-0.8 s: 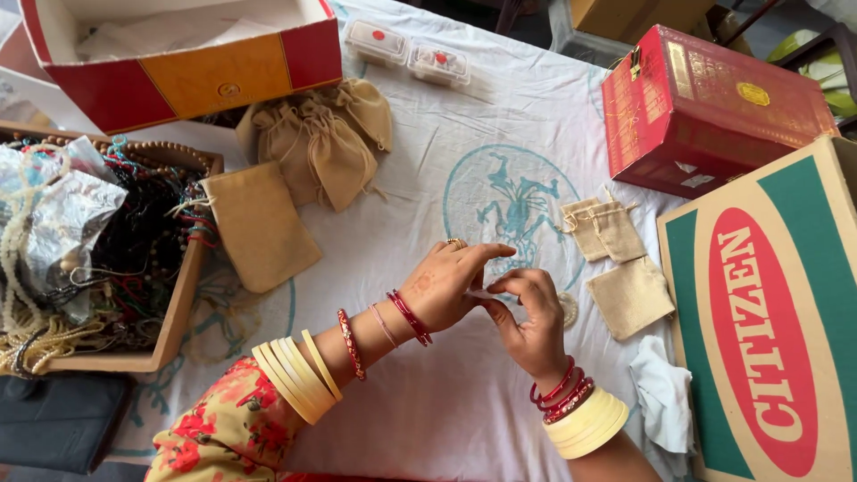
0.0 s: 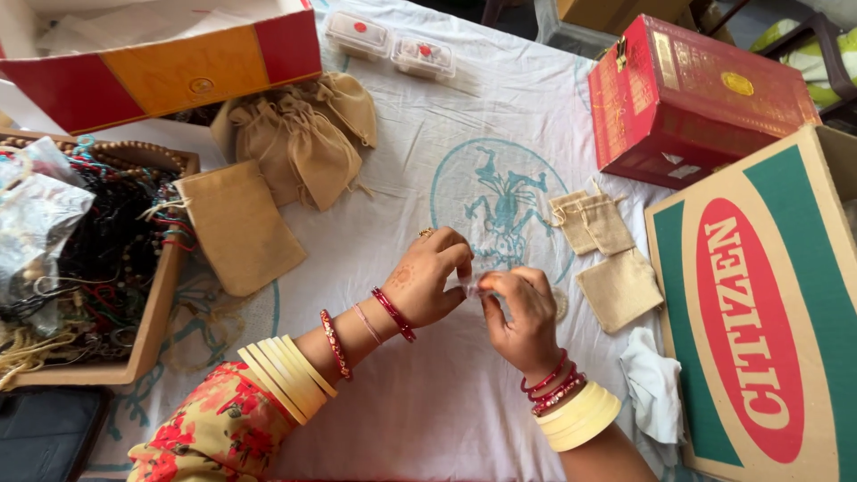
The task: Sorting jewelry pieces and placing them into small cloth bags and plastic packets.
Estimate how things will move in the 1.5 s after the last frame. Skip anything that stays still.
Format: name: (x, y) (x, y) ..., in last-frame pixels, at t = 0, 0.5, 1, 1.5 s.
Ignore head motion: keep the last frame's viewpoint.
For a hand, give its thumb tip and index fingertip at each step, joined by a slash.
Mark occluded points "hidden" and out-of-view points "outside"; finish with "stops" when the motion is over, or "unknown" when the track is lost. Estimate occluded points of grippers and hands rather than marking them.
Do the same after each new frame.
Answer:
small clear plastic packet: (471, 285) (469, 291) (474, 313) (481, 311)
cream beaded bracelet: (560, 305) (560, 305) (529, 311) (512, 294)
left hand: (465, 292)/(462, 277) (482, 303)/(494, 269) (487, 318)/(496, 279) (492, 331)/(498, 280)
right hand: (485, 291)/(485, 290) (516, 295)/(523, 273) (529, 316)/(523, 299) (515, 295)/(527, 286)

